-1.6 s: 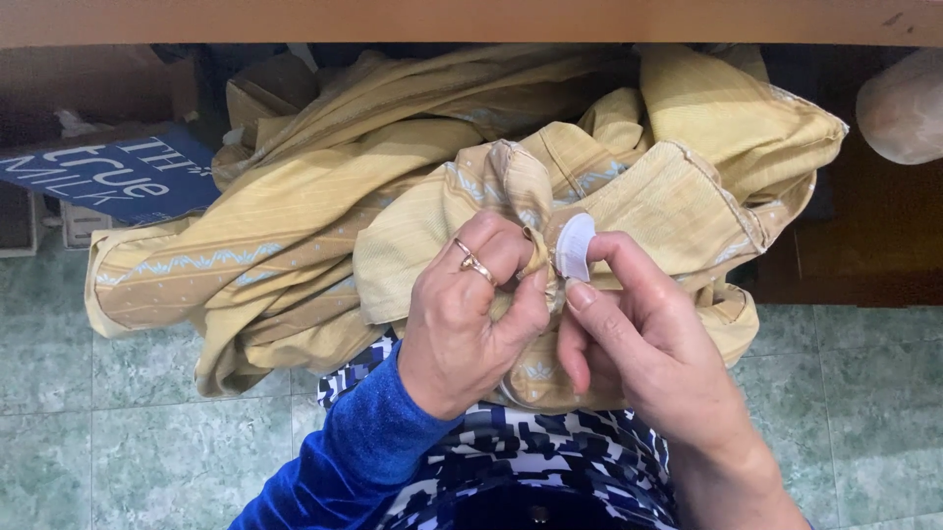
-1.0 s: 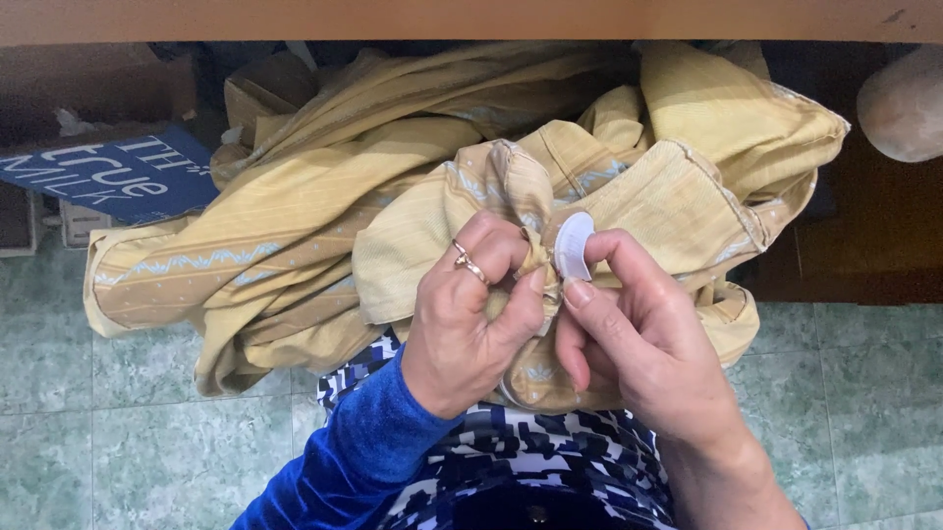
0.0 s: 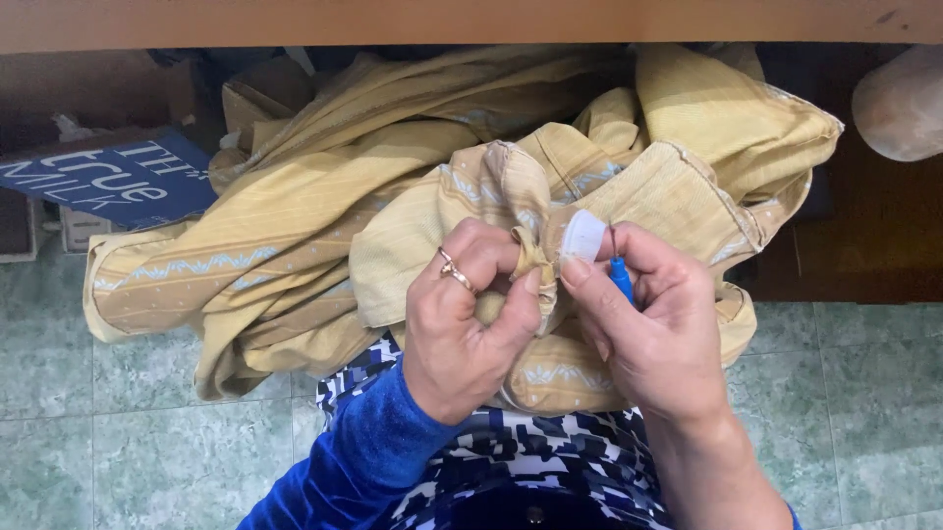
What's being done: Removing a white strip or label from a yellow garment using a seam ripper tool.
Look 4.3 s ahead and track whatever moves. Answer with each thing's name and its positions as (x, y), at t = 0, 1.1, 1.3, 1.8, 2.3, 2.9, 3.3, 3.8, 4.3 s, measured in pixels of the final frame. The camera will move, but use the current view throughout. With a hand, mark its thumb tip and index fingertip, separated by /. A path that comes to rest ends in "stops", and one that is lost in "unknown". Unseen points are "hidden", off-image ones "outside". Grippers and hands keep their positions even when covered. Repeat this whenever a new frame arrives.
white fabric strip: (582, 237) (572, 246) (572, 246) (570, 238) (562, 238) stops
left hand: (532, 272)/(524, 278) (526, 270)/(521, 278) (530, 272)/(523, 278) (529, 277)/(520, 279) (517, 270)/(508, 280) (519, 268)/(508, 274) (518, 268)/(498, 280) stops
right hand: (569, 264)/(578, 283) (566, 295)/(548, 273) (567, 292)/(550, 274) (568, 268)/(552, 275) (560, 282)/(543, 269) (556, 279)/(551, 274) (558, 284)/(551, 272) (555, 285)/(542, 271) (553, 277)/(558, 285)

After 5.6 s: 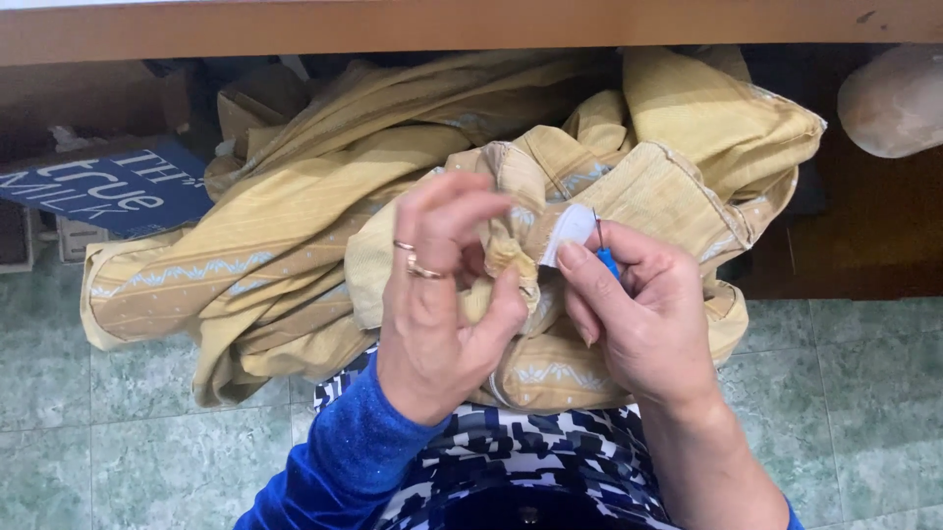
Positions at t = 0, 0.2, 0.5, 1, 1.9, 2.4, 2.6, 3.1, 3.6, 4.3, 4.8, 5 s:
yellow patterned garment: (464, 218) (465, 219) (468, 220) (466, 221) (464, 221) (461, 222) (462, 222) (450, 232) stops
white fabric strip: (570, 233) (569, 230) (578, 226) (575, 222) (551, 226) (551, 227) (556, 238) (561, 278) (575, 247) (558, 231) stops
blue seam ripper: (607, 261) (610, 261) (624, 262) (629, 251) (612, 252) (626, 296) (643, 279) (672, 253) (650, 292) (622, 342) (620, 336) (619, 334)
left hand: (508, 269)/(507, 204) (571, 283)/(511, 261) (529, 277)/(524, 251) (551, 262)/(532, 241) (533, 272)/(532, 255) (522, 266)/(527, 254) (527, 271)/(529, 259) (484, 282)/(511, 264) (507, 266)/(507, 267) (518, 280)/(521, 264) stops
right hand: (567, 248)/(564, 285) (566, 243)/(575, 284) (573, 241)/(593, 281) (573, 230)/(605, 273) (567, 230)/(563, 269) (578, 285)/(565, 248) (562, 258)/(599, 195) (627, 261)/(604, 275) (653, 202)/(610, 176) (552, 300)/(533, 257) stops

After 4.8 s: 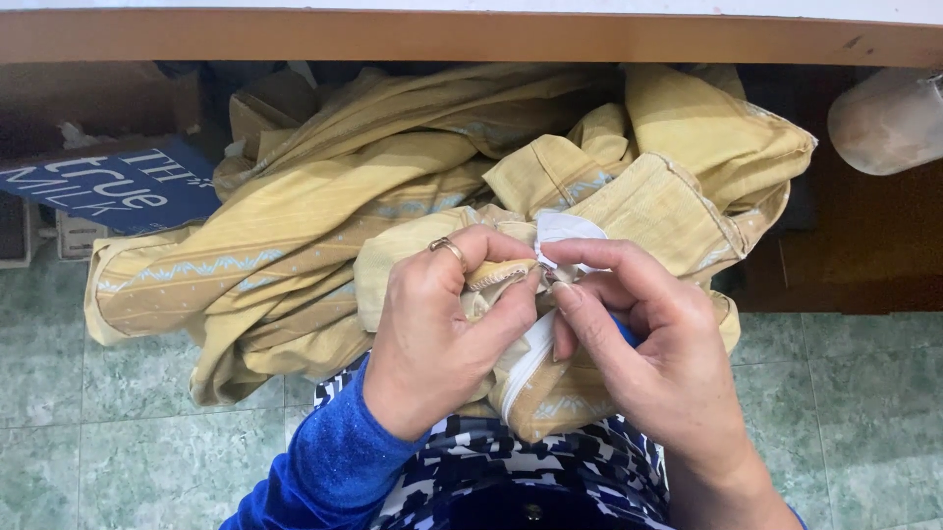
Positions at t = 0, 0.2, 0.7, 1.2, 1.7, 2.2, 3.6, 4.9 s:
white fabric strip: (563, 230) (562, 230) (562, 231) (561, 237) (544, 242) (557, 240) (545, 240) (549, 240)
blue seam ripper: (625, 331) (624, 330) (619, 333) (615, 317) (611, 302) (607, 289) hidden hidden
left hand: (531, 278)/(529, 268) (531, 278)/(528, 268) (533, 279)/(532, 272) (535, 290)/(536, 282) (542, 302)/(536, 286) (543, 293)/(542, 276) (534, 287)/(537, 282) (538, 274)/(536, 275)
right hand: (558, 294)/(541, 258) (559, 294)/(542, 258) (553, 289)/(541, 264) (565, 279)/(551, 272) (569, 255)/(559, 290) (553, 273)/(553, 273) (559, 272)/(551, 285) (577, 282)/(539, 268)

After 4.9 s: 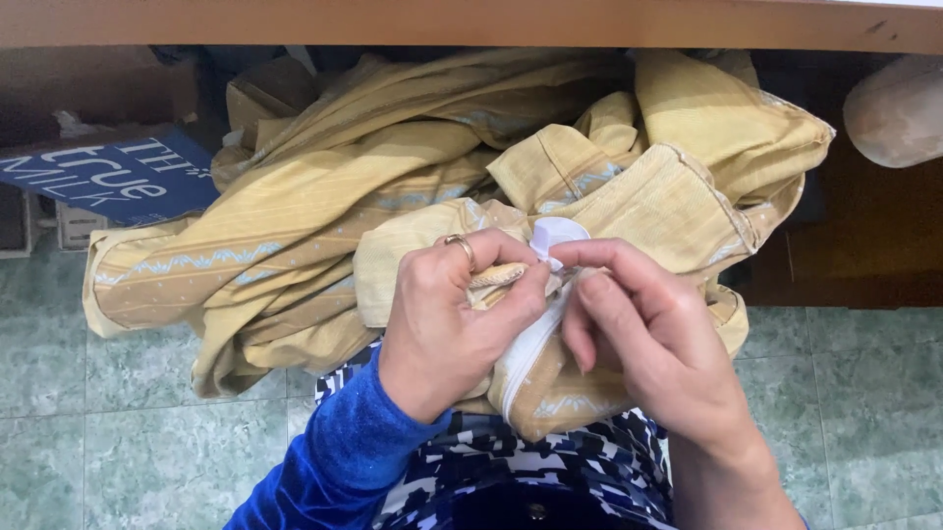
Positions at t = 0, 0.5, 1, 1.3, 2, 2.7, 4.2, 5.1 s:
left hand: (544, 271)/(541, 272) (544, 280)/(539, 270) (547, 284)/(543, 278) (549, 296)/(543, 287) (540, 291)/(544, 270) (533, 268)/(535, 265) (537, 274)/(545, 276) (544, 281)/(542, 279)
right hand: (585, 280)/(545, 264) (573, 286)/(547, 264) (572, 279)/(552, 266) (570, 270)/(568, 281) (570, 246)/(569, 294) (580, 266)/(548, 253) (572, 272)/(559, 262) (577, 251)/(588, 275)

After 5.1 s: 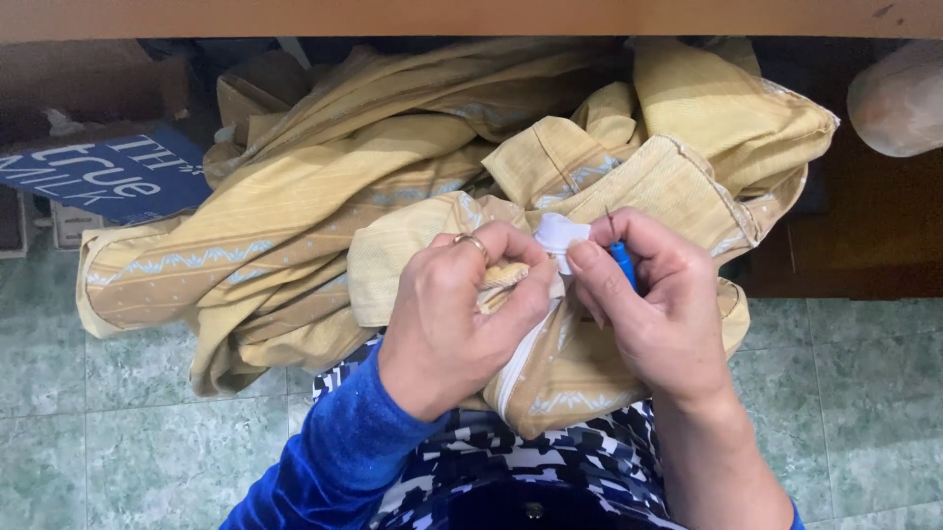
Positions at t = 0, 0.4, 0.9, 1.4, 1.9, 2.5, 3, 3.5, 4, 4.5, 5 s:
yellow patterned garment: (464, 219) (465, 218) (451, 230) (471, 233) (464, 247) (431, 256) (429, 246) (426, 255) (424, 256) (421, 245) (439, 235)
white fabric strip: (558, 236) (569, 244) (590, 237) (593, 250) (560, 149) (539, 266) (411, 358) (434, 269) (407, 262) (440, 233) (489, 280)
blue seam ripper: (622, 262) (611, 264) (689, 250) (783, 233) (767, 195) (758, 331) (710, 416) (560, 210) (520, 203) (758, 100) (764, 95)
left hand: (542, 277)/(539, 274) (543, 287)/(550, 271) (496, 263)/(506, 248) (482, 205)/(479, 151) (479, 124)/(464, 131) (277, 32)/(286, 24) (436, 230)/(400, 235) (463, 286)/(457, 259) (461, 255)/(428, 257) (345, 268)/(278, 342) (515, 293)/(471, 229)
right hand: (576, 245)/(587, 269) (541, 269)/(582, 298) (649, 209)/(661, 234) (720, 216)/(747, 290) (713, 150)/(653, 245) (669, 316)/(665, 396) (712, 483)/(614, 461) (461, 241)/(466, 192) (441, 200)/(520, 243) (709, 73)/(775, 142) (670, 68)/(710, 110)

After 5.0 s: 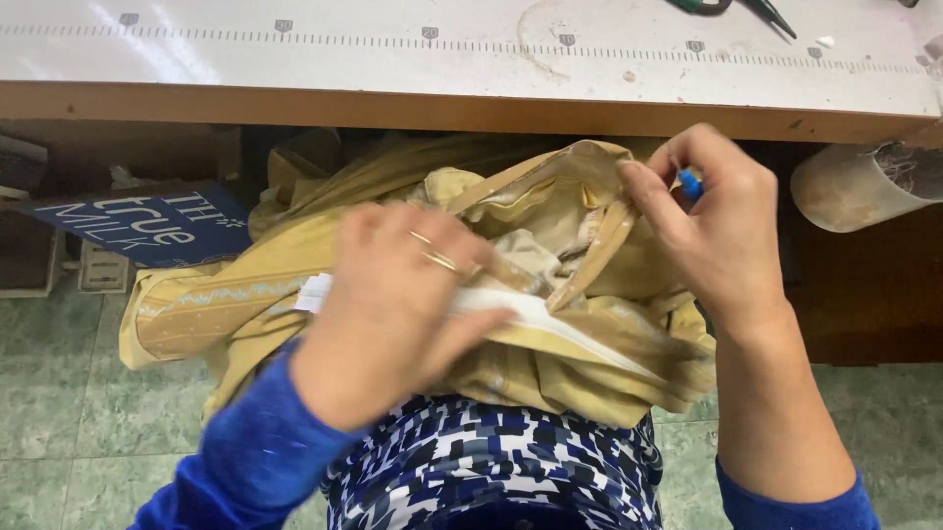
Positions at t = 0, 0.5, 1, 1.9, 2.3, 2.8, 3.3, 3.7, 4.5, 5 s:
yellow patterned garment: (457, 275) (462, 273) (461, 270) (496, 271) (495, 275) (480, 272) (494, 268) (507, 270) (501, 257) (511, 273)
white fabric strip: (497, 305) (365, 303) (285, 348) (448, 207) (489, 232) (364, 252) (483, 239) (501, 243) (484, 203) (578, 203)
blue seam ripper: (688, 183) (601, 321) (598, 344) (765, 228) (635, 322) (633, 330) (789, 226) (684, 307) (834, 245) (832, 194)
left hand: (516, 317)/(485, 266) (494, 313)/(517, 294) (480, 323)/(503, 330) (366, 197)/(365, 224) (418, 197)/(412, 216) (585, 314)/(531, 305) (396, 193)/(382, 217) (416, 198)/(407, 173) (427, 195)/(399, 218) (551, 266)/(549, 197)
right hand: (625, 163)/(653, 191) (624, 292)/(570, 296) (578, 334)/(558, 308) (703, 230)/(738, 250) (614, 306)/(565, 269) (620, 278)/(624, 302) (736, 232)/(729, 211) (646, 316)/(632, 294) (793, 233)/(800, 250) (767, 185)/(761, 185)

